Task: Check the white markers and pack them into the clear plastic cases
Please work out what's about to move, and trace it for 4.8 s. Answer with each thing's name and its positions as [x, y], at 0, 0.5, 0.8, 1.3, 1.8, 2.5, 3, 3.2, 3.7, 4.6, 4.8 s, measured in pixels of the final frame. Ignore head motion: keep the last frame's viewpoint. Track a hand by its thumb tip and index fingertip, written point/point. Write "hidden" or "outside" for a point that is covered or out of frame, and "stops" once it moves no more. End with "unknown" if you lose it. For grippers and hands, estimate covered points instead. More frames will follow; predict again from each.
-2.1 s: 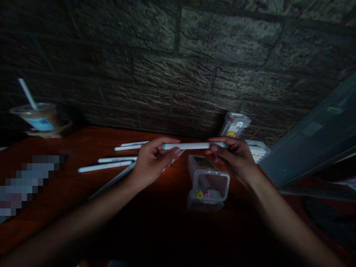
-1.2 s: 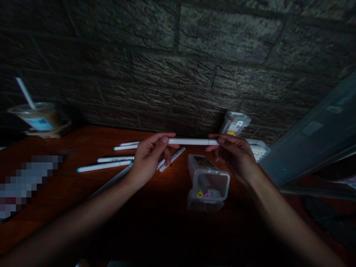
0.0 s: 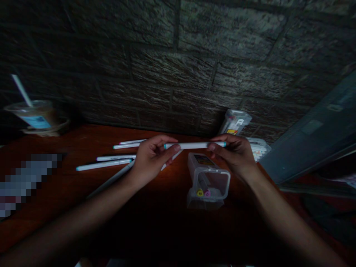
left hand: [181, 148]/[178, 144] [171, 136]/[176, 134] [169, 134]/[175, 132] [180, 146]/[179, 140] [182, 151]/[180, 145] [169, 135]/[176, 133] [176, 141]/[178, 136] [179, 145]/[179, 142] [183, 149]/[179, 149] [169, 134]/[174, 133] [172, 136]/[175, 133]
right hand: [208, 146]/[210, 142] [218, 137]/[210, 134] [221, 137]/[211, 133] [214, 141]/[211, 139] [208, 147]/[210, 144] [219, 137]/[211, 135] [216, 138]/[211, 135] [212, 141]/[210, 137] [206, 146]/[209, 144] [218, 137]/[210, 135] [217, 137]/[211, 136]

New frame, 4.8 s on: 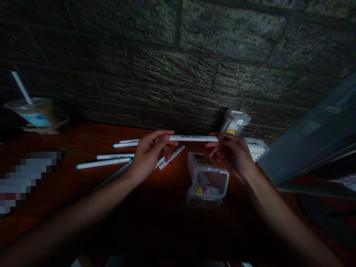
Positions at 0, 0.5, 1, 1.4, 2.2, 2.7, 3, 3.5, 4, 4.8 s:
white marker with turquoise ends: [193, 138] [192, 145] [192, 140] [191, 139] [192, 143] [192, 146] [192, 141] [190, 139] [190, 141] [187, 142]
left hand: [171, 135]/[175, 132] [182, 149]/[178, 146] [177, 141]/[177, 137] [169, 134]/[174, 132] [180, 147]/[177, 145] [181, 147]/[177, 146] [176, 138]/[176, 137] [169, 134]/[174, 135] [177, 140]/[176, 139] [177, 144]/[175, 140]
right hand: [217, 136]/[210, 135] [205, 146]/[207, 143] [210, 140]/[208, 137] [215, 137]/[209, 134] [207, 143]/[207, 140] [204, 144]/[207, 143] [210, 139]/[208, 139] [215, 137]/[207, 135] [208, 139]/[206, 137] [205, 143]/[203, 137]

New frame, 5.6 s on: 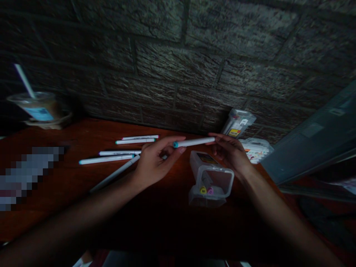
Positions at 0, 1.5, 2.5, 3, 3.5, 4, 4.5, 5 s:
white marker with turquoise ends: [195, 142] [197, 145] [199, 143] [200, 143] [199, 144] [199, 143] [197, 143] [202, 148]
left hand: [182, 150]/[184, 139] [180, 150]/[181, 146] [183, 151]/[182, 146] [182, 150]/[184, 148] [181, 151]/[182, 149] [182, 150]/[184, 149] [179, 147]/[176, 146] [181, 150]/[187, 144]
right hand: [214, 139]/[209, 134] [215, 151]/[218, 138] [218, 139]/[217, 134] [217, 142]/[218, 133] [216, 148]/[216, 136] [221, 138]/[219, 135] [218, 147]/[215, 136] [224, 155]/[224, 147]

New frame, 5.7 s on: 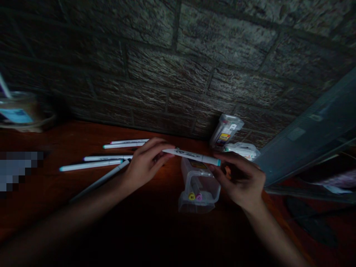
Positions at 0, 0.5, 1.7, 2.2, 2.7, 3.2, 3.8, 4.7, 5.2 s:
white marker with turquoise ends: [192, 156] [192, 156] hidden hidden [207, 196] [201, 190] stops
left hand: [170, 155]/[175, 149] [170, 154]/[175, 149] [168, 153]/[173, 145] [166, 155]/[174, 147] [167, 158]/[175, 148] [167, 157]/[174, 148] [166, 156]/[174, 146] [165, 156]/[173, 146] [154, 143]/[160, 141]

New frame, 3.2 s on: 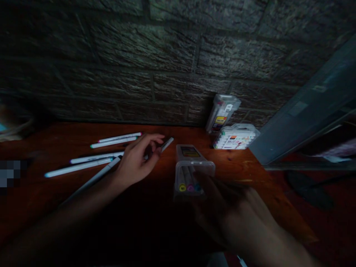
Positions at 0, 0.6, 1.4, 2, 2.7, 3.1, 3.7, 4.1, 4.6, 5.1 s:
white marker with purple ends: hidden hidden hidden [131, 170] [132, 173] [128, 148] [142, 137] [153, 129] [193, 126] [189, 136]
left hand: [157, 149]/[164, 139] [156, 148]/[163, 137] [155, 148]/[163, 136] [142, 136]/[149, 134] [142, 167]/[140, 163] [143, 150]/[140, 151] unknown
right hand: [197, 195]/[194, 177] [234, 198]/[219, 185] [226, 208]/[205, 195] [205, 128]/[199, 133] [202, 132]/[195, 136] [201, 133]/[194, 137] [202, 132]/[194, 137] [203, 131]/[195, 137] [222, 121]/[209, 119] [204, 131]/[201, 131]

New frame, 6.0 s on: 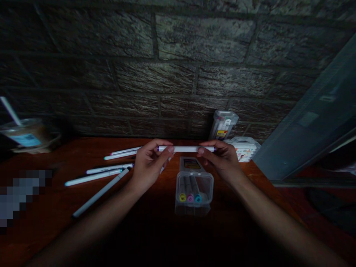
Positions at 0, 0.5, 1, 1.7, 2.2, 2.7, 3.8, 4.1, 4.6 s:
left hand: [174, 147]/[172, 146] [166, 145]/[171, 140] [172, 146]/[174, 145] [168, 144]/[172, 143] [176, 148]/[175, 146] [169, 142]/[173, 143] [166, 142]/[171, 140] [170, 143]/[171, 139] [175, 148]/[173, 144]
right hand: [198, 150]/[199, 146] [203, 143]/[199, 142] [199, 149]/[198, 143] [206, 142]/[199, 142] [199, 147]/[198, 146] [203, 142]/[200, 143] [208, 139]/[200, 141] [206, 140]/[201, 141] [201, 145]/[198, 143]

